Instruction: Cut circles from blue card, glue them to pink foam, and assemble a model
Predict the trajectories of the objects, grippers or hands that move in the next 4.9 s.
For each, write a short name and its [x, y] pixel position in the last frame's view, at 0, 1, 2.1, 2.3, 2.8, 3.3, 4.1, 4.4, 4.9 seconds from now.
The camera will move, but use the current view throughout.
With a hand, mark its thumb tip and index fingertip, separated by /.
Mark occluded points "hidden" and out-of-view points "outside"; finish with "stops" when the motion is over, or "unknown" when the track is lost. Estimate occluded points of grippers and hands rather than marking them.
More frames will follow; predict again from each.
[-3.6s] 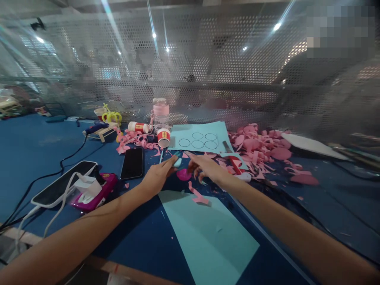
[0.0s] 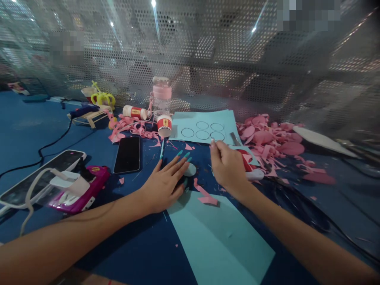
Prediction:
magenta foam circle: hidden hidden hidden hidden hidden [188, 156] [192, 162] [193, 162] [199, 163]
bent pink foam strip: [205, 196] [205, 196] [205, 196] [203, 189] [205, 185] [194, 155] [198, 154] hidden hidden
left hand: [181, 183]/[189, 164] [192, 198]/[186, 154] [189, 180]/[192, 150] [190, 178]/[195, 151] [189, 175]/[201, 156] [186, 155]/[177, 140] [190, 160]/[184, 151] [191, 162]/[185, 149] [194, 164]/[190, 150]
right hand: [210, 143]/[212, 158] [209, 181]/[202, 167] [217, 174]/[214, 160] [217, 174]/[216, 161] [219, 174]/[218, 163] [212, 179]/[218, 160] [215, 164]/[216, 151] [203, 179]/[200, 178] [215, 161]/[212, 171]

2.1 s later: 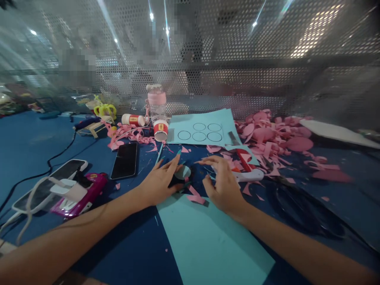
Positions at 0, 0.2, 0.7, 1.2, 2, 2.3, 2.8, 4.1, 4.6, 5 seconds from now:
magenta foam circle: hidden hidden hidden [179, 158] [184, 165] [184, 165] [189, 165] [187, 176] stops
bent pink foam strip: [196, 196] [195, 191] [197, 187] [181, 157] [187, 156] hidden hidden hidden hidden hidden
left hand: [182, 183]/[183, 153] [183, 181]/[186, 153] [182, 178]/[192, 158] [174, 157]/[168, 144] [180, 163]/[175, 154] [180, 164]/[176, 152] [182, 167]/[179, 153] [186, 170]/[185, 171] stops
right hand: [209, 176]/[204, 161] [210, 176]/[205, 162] [211, 175]/[208, 165] [200, 181]/[203, 161] [203, 166]/[204, 152] [191, 181]/[189, 180] [202, 162]/[202, 173] [193, 176]/[196, 185] stops

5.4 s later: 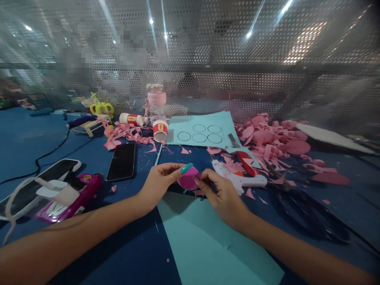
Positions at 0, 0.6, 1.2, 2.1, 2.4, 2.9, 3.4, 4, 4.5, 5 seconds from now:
magenta foam circle: [189, 178] [190, 183] [192, 181] [190, 180] [191, 187] [192, 187] [193, 188] [192, 188] [190, 174] hidden
left hand: [187, 170]/[189, 168] [190, 174]/[189, 174] [190, 172]/[188, 175] [197, 191]/[192, 188] [198, 198]/[192, 194] [197, 194]/[192, 193] [199, 195]/[194, 194] [194, 177]/[189, 190] [181, 173]/[188, 175] [190, 187]/[193, 167]
right hand: [196, 178]/[201, 187] [196, 176]/[202, 190] [200, 175]/[204, 188] [198, 176]/[206, 192] [195, 175]/[204, 190] [195, 176]/[205, 193] [194, 176]/[208, 193] [192, 177]/[200, 195] [210, 172]/[203, 178] [201, 172]/[203, 184]

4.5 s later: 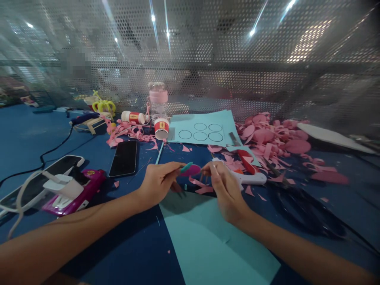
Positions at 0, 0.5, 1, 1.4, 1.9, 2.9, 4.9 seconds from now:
white hot glue gun: [240, 178] [240, 178] [240, 178] [240, 178] [240, 178] [232, 178] [257, 149]
blue card circle: hidden [195, 172] [192, 178] [193, 179] [193, 179] [185, 175] [187, 177]
left hand: [182, 169]/[189, 171] [191, 183]/[194, 163] [190, 170]/[179, 183] [190, 171]/[182, 186] [189, 169]/[180, 185] [186, 183]/[192, 169] [190, 183]/[196, 169]
right hand: [211, 168]/[204, 174] [202, 168]/[204, 180] [197, 172]/[206, 186] [199, 170]/[200, 185] [197, 173]/[203, 190] [253, 186]/[238, 175] [235, 141]/[235, 147]

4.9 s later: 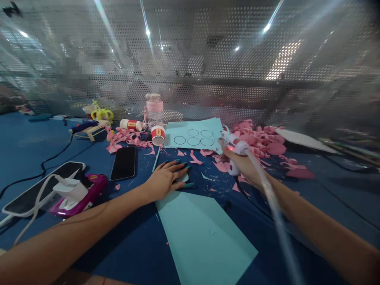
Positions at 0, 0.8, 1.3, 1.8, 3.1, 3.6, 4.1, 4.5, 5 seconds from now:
white hot glue gun: [235, 150] [233, 168] [221, 178] [211, 178] [215, 179] [228, 167] [225, 169] [227, 170] [233, 167]
left hand: [185, 183]/[190, 170] [183, 177]/[179, 177] [178, 171]/[175, 177] [177, 172]/[174, 176] [178, 172]/[174, 175] [178, 168]/[173, 174] [180, 173]/[176, 175] [175, 161]/[174, 171] [183, 189]/[185, 166]
right hand: [220, 145]/[221, 150] [218, 171]/[223, 184] [207, 184]/[213, 196] [199, 185]/[207, 197] [201, 186]/[211, 196] [221, 171]/[218, 176] [217, 175]/[214, 182] [217, 175]/[216, 185] [224, 169]/[224, 178]

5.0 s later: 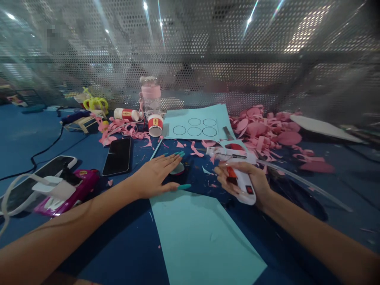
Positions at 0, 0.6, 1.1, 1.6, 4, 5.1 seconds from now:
white hot glue gun: [239, 162] [262, 147] [294, 170] [317, 186] hidden [307, 185]
left hand: [180, 187]/[184, 160] [180, 181]/[185, 153] [160, 153]/[157, 149] [170, 163]/[170, 160] [179, 191]/[174, 144] [179, 190]/[174, 143]
right hand: [228, 164]/[227, 175] [237, 156]/[241, 167] unknown

